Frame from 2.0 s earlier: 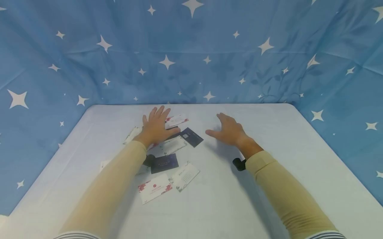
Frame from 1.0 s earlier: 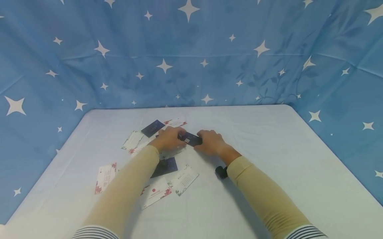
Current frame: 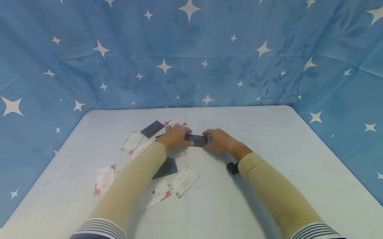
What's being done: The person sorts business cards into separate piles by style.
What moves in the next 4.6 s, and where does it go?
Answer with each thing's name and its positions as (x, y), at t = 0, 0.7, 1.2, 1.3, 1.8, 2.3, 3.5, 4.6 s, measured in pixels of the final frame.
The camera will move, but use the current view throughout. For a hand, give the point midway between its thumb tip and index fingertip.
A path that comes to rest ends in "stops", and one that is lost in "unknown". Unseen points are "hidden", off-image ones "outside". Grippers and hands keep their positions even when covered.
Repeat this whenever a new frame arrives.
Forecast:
dark navy business card: (196, 141) (199, 135) (200, 130) stops
left hand: (194, 138) (197, 132) (197, 127) (197, 127) (197, 126) (186, 128) (159, 167) (159, 163)
right hand: (206, 140) (208, 135) (208, 128) (209, 127) (209, 126) (199, 130) (174, 164) (175, 162)

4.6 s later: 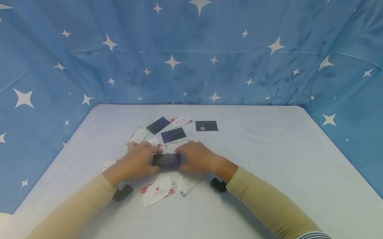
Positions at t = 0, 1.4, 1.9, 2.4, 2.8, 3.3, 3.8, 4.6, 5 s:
dark navy business card: (166, 161) (207, 126) stops
left hand: (164, 161) (206, 125) (205, 124) (204, 124) (204, 124) (189, 125) (174, 134) (172, 133) (174, 130)
right hand: (180, 160) (218, 124) (218, 124) (218, 125) (219, 124) (212, 124) (193, 129) (187, 131) (188, 130)

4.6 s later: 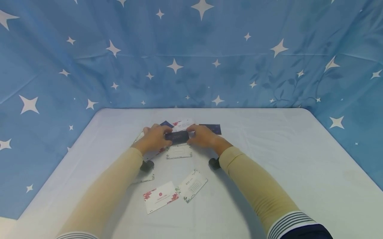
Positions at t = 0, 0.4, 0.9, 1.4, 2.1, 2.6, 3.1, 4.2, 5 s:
dark navy business card: (177, 137) (179, 135) (194, 132) (210, 128) stops
dark navy business card: (165, 125) (165, 125) (165, 125) (165, 125) (165, 125) (165, 125) (165, 125) (160, 129) (171, 130)
left hand: (175, 136) (177, 134) (186, 132) (203, 128) (205, 127) (206, 128) (204, 126) (159, 131) (169, 131)
right hand: (190, 135) (191, 134) (204, 129) (220, 127) (221, 128) (222, 129) (221, 128) (185, 133) (189, 132)

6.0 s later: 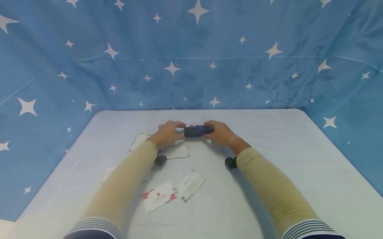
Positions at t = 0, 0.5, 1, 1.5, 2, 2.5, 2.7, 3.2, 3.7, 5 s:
dark navy business card: (195, 131) (206, 129) (207, 129) (207, 128) (201, 128) stops
left hand: (188, 131) (199, 129) (200, 129) (201, 129) (191, 125) (178, 127) (177, 126) (177, 128) (179, 128) (154, 141)
right hand: (206, 130) (216, 128) (218, 129) (218, 129) (213, 128) (200, 129) (197, 130) (191, 127) (192, 127) (182, 134)

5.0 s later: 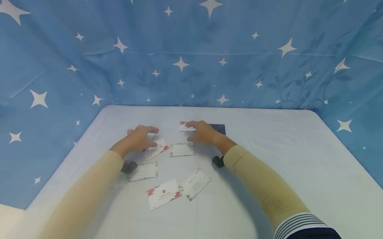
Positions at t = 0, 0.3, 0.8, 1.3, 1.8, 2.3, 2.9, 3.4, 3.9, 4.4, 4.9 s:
white business card with red flowers: (157, 149) (157, 149) (153, 148) (154, 145) (168, 136) (185, 127) (189, 126) (188, 127) stops
left hand: (161, 138) (157, 147) (155, 148) (155, 144) (165, 136) (182, 127) (186, 124) (184, 126) (185, 126) (181, 129) (166, 157)
right hand: (189, 131) (176, 139) (164, 143) (164, 142) (178, 134) (195, 126) (198, 125) (197, 126) (198, 127) (192, 130) (183, 160)

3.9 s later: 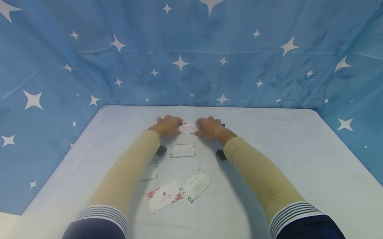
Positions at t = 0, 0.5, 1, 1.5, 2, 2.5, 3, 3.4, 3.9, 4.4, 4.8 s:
white business card with red flowers: (164, 197) (164, 197) (164, 197) (164, 197) (163, 194) (164, 181) (165, 173) (176, 151) (187, 132) stops
left hand: (184, 127) (180, 129) (165, 158) (162, 180) (162, 182) (163, 185) (162, 175) (173, 151) (184, 131) stops
right hand: (198, 128) (192, 131) (183, 161) (173, 190) (173, 190) (176, 180) (178, 172) (188, 150) (197, 131) stops

